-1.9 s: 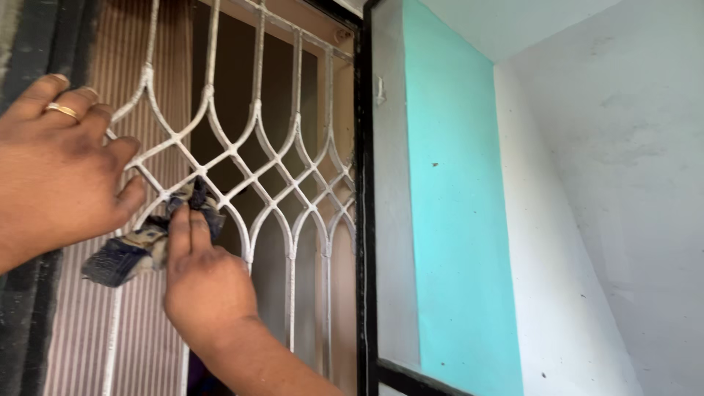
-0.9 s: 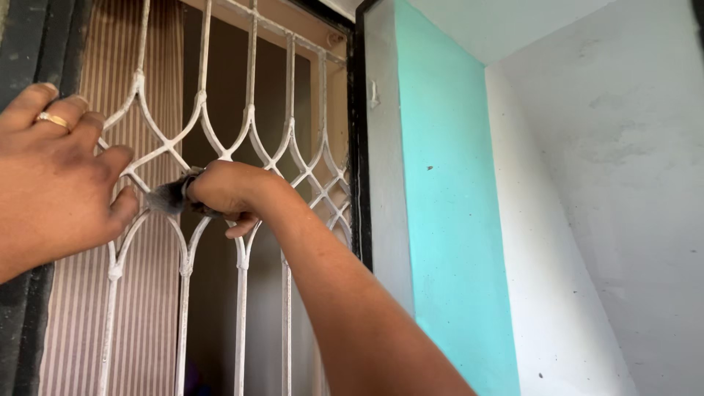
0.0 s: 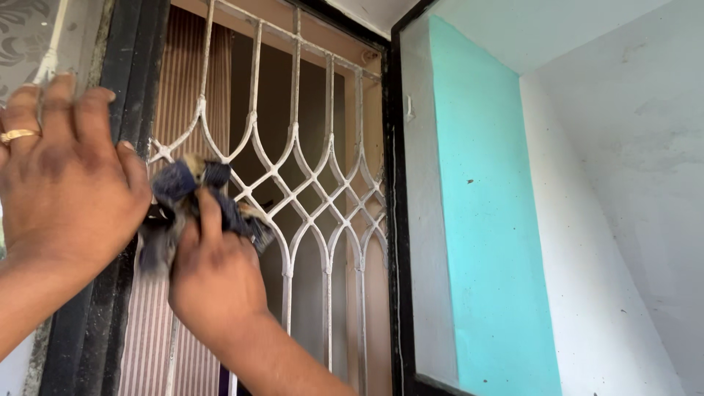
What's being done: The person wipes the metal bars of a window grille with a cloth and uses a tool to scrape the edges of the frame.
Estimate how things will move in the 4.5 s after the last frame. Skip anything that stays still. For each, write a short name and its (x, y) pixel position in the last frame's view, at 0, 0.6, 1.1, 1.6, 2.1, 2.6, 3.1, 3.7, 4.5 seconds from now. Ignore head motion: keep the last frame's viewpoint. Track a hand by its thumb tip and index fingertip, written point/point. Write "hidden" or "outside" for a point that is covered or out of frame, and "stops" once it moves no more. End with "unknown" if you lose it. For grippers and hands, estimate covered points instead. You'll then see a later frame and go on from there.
dark blue and beige rag: (192, 204) (200, 210) (161, 184) (171, 227) (158, 223) (171, 259) (177, 287) (178, 311) (216, 288)
left hand: (119, 150)/(87, 109) (112, 157)/(87, 115) (124, 166)/(101, 129) (136, 158)/(101, 131) (133, 159)/(95, 128) (141, 167)/(99, 124) (180, 194)/(152, 200) (183, 201)/(154, 199) (180, 267)/(194, 257)
right hand: (190, 260)/(199, 224) (192, 242)/(215, 198) (161, 206)/(170, 166) (174, 279)/(170, 257) (173, 248)/(181, 250) (165, 320)/(174, 300) (163, 315)/(172, 290) (157, 338)/(159, 325) (184, 298)/(174, 302)

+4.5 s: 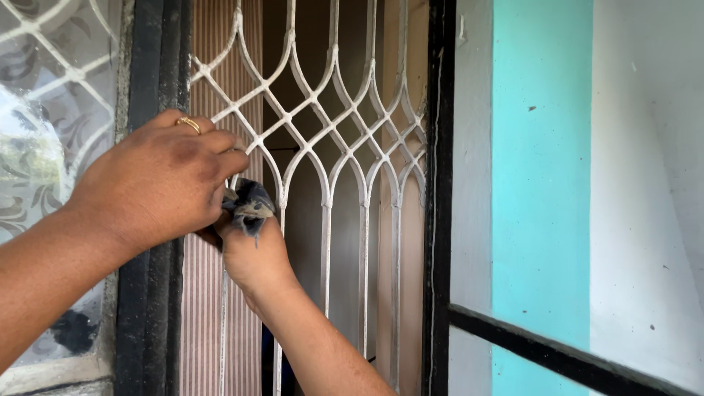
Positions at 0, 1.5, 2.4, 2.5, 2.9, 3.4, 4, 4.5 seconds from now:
dark blue and beige rag: (249, 207) (217, 359) outside outside outside (271, 374) (275, 212) (275, 271)
left hand: (208, 182)/(223, 172) (207, 279)/(210, 268) (214, 372)/(191, 352) (202, 371)/(189, 359) (181, 367)/(180, 365) outside/(232, 355) (241, 202)/(264, 163) (254, 237)/(301, 225)
right hand: (216, 216)/(206, 219) (216, 377)/(214, 370) outside outside outside outside/(257, 374) (263, 218)/(263, 208) (260, 280)/(261, 272)

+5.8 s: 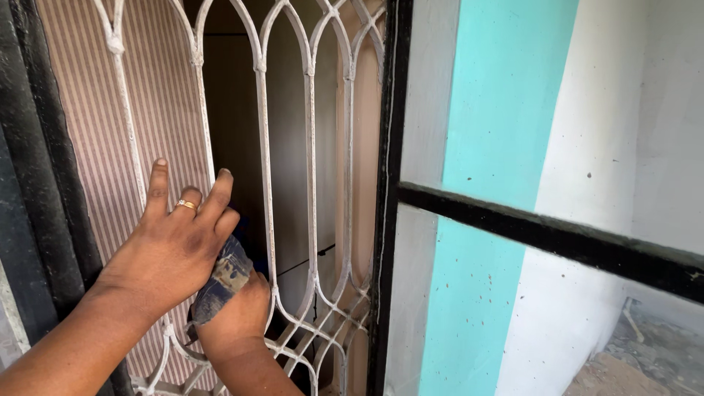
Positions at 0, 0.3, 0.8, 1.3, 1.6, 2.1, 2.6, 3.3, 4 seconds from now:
dark blue and beige rag: (225, 278) (232, 294) (231, 317) (252, 89) (258, 41) (264, 101) (271, 179) (276, 255) (288, 296)
left hand: (202, 238)/(215, 215) (210, 260)/(227, 236) (208, 282)/(230, 249) (201, 80)/(244, 28) (236, 34)/outside (236, 106)/(267, 60) (233, 185)/(274, 141) (251, 271)/(281, 224) (245, 275)/(291, 240)
right hand: (208, 278)/(206, 276) (206, 298)/(211, 286) (205, 336)/(214, 306) (237, 113)/(237, 101) (220, 56)/(230, 51) (233, 113)/(244, 104) (241, 182)/(250, 174) (253, 255)/(258, 242) (284, 306)/(280, 280)

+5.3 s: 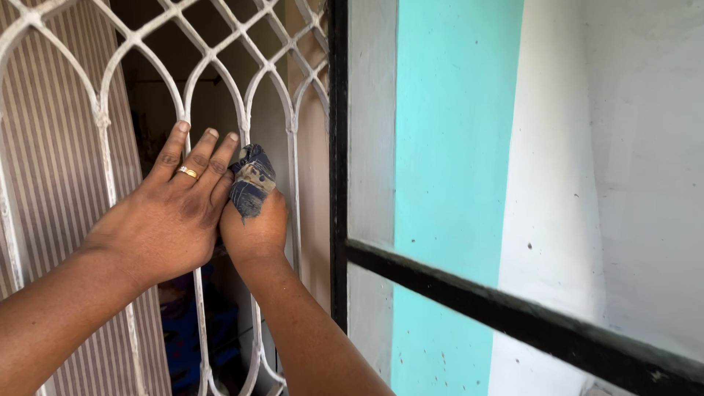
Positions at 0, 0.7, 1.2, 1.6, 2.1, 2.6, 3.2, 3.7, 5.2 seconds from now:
dark blue and beige rag: (251, 179) (251, 283) (247, 347) (247, 346) (243, 108) (231, 189) (237, 315) (168, 72) outside
left hand: (205, 216)/(217, 170) (190, 327)/(221, 282) (185, 361)/(213, 323) (196, 359)/(204, 309) (172, 126)/(199, 62) (168, 219)/(198, 160) (172, 295)/(187, 252) outside outside
right hand: (237, 188)/(229, 195) (236, 291)/(229, 296) (232, 350)/(228, 351) (232, 332)/(230, 338) (226, 115)/(228, 122) (219, 192)/(216, 198) (225, 326)/(223, 321) (138, 89)/(149, 78) outside

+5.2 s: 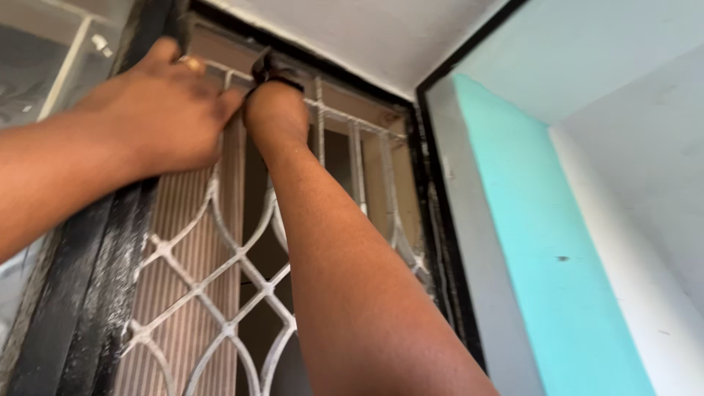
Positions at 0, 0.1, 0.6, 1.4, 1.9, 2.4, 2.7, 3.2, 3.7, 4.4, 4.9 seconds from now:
dark blue and beige rag: (275, 73) (271, 86) (274, 100) (259, 143) (194, 27) (221, 57) (208, 87) (193, 131) (292, 126) (307, 125) (302, 163)
left hand: (205, 136)/(217, 108) (211, 136)/(221, 110) (214, 143)/(219, 108) (178, 186)/(196, 141) (141, 84)/(141, 6) (167, 88)/(189, 45) (157, 117)/(181, 82) (139, 182)/(161, 130) (248, 147)/(259, 105) (271, 163)/(269, 126) (272, 204)/(268, 173)
right hand: (251, 104)/(278, 97) (252, 107)/(275, 103) (260, 111)/(276, 124) (244, 174)/(259, 175) (175, 68)/(180, 62) (197, 88)/(213, 95) (185, 123)/(219, 113) (181, 189)/(200, 159) (276, 151)/(295, 136) (290, 139)/(304, 141) (288, 172)/(299, 188)

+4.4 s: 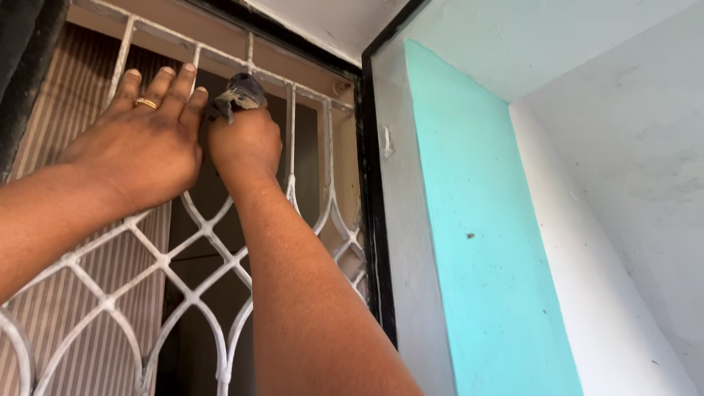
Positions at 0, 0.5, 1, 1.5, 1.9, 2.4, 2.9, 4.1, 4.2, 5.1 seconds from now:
dark blue and beige rag: (241, 95) (231, 137) (303, 110) (293, 98) (284, 138) (288, 184) (320, 105) (317, 208) (320, 225) (194, 116)
left hand: (190, 136)/(191, 92) (189, 184)/(187, 147) (257, 172)/(263, 126) (240, 166)/(253, 113) (240, 177)/(249, 131) (245, 185)/(253, 135) (290, 169)/(297, 124) (269, 271)/(269, 208) (262, 288)/(264, 223) (135, 220)/(113, 195)
right hand: (218, 110)/(239, 112) (212, 147)/(231, 166) (288, 124)/(308, 120) (273, 113)/(286, 121) (270, 150)/(284, 161) (268, 204)/(293, 189) (309, 125)/(316, 126) (307, 218)/(321, 200) (310, 225)/(318, 204) (174, 117)/(192, 119)

